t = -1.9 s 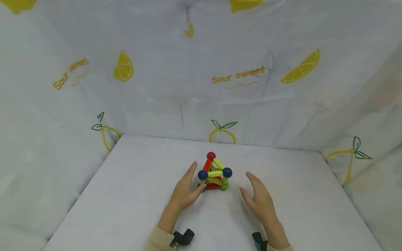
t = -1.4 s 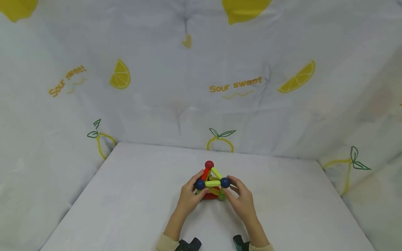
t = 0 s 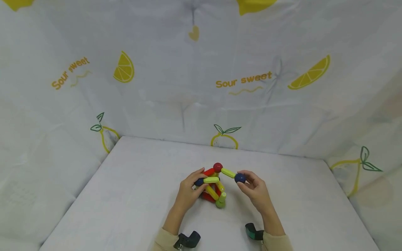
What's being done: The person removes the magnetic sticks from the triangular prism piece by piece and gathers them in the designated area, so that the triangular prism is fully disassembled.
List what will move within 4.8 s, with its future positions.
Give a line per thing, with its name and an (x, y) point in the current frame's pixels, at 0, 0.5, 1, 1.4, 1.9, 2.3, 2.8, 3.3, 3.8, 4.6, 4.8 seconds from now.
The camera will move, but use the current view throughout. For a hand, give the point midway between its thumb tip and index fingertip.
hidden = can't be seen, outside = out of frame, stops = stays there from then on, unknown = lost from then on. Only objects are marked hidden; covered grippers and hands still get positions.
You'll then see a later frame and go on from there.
blue magnetic ball: (240, 178) (234, 182) (253, 175) (249, 169) stops
right hand: (242, 180) (238, 182) (256, 174) (253, 169) (252, 171) (256, 170) (250, 177) (232, 188) (227, 185) (222, 187) (221, 186)

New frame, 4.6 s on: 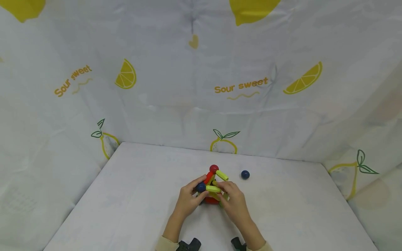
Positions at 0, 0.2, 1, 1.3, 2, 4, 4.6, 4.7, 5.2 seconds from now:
short lime green magnetic stick: (213, 189) (213, 189) (231, 183) (257, 180) (262, 178) stops
right hand: (221, 190) (221, 190) (239, 185) (265, 181) (271, 178) (235, 179) (227, 177) (228, 177) (231, 178)

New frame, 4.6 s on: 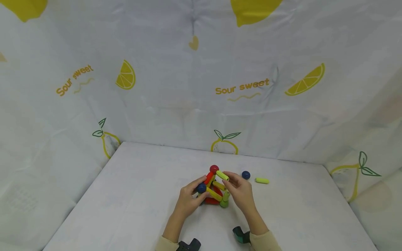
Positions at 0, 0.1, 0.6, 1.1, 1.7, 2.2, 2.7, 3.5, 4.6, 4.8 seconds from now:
short lime green magnetic stick: (222, 176) (223, 175) (225, 178) (255, 182) (266, 186) (263, 185) stops
right hand: (228, 177) (229, 177) (232, 179) (262, 183) (276, 186) (275, 186) (276, 185) (242, 191) (233, 194) (236, 193)

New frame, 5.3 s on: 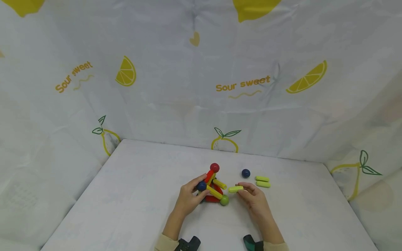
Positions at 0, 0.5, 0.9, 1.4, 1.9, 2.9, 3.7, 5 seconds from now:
short lime green magnetic stick: (236, 189) (263, 188) stops
long yellow magnetic stick: (220, 183) (220, 184) (220, 184) (220, 183) (220, 183) (220, 184) (222, 183) (236, 181)
right hand: (244, 188) (271, 187) (275, 189) (277, 190) (281, 189) (232, 186) (228, 185) (248, 181)

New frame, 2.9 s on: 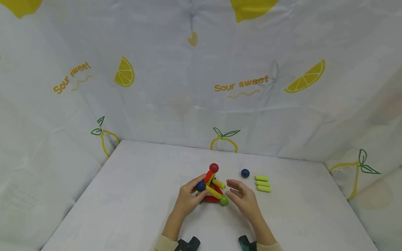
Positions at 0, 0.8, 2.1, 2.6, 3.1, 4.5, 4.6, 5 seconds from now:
long yellow magnetic stick: (219, 184) (221, 183) (236, 181) (270, 181) (288, 181) stops
red magnetic ball: (214, 168) (214, 168) (214, 168) (215, 168) (215, 168) (215, 169) (215, 170) (223, 180)
right hand: (231, 186) (227, 185) (248, 181) (284, 181) (302, 181) (311, 179) (306, 177) (257, 178)

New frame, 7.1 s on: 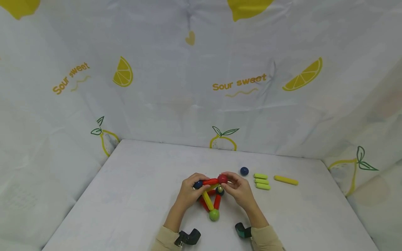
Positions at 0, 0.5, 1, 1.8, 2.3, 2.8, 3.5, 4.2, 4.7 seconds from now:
red magnetic ball: (222, 179) (229, 176) (228, 175) (243, 179) stops
right hand: (228, 180) (233, 175) (233, 174) (248, 178) (248, 179) (247, 179) (247, 179) (251, 178) (241, 179)

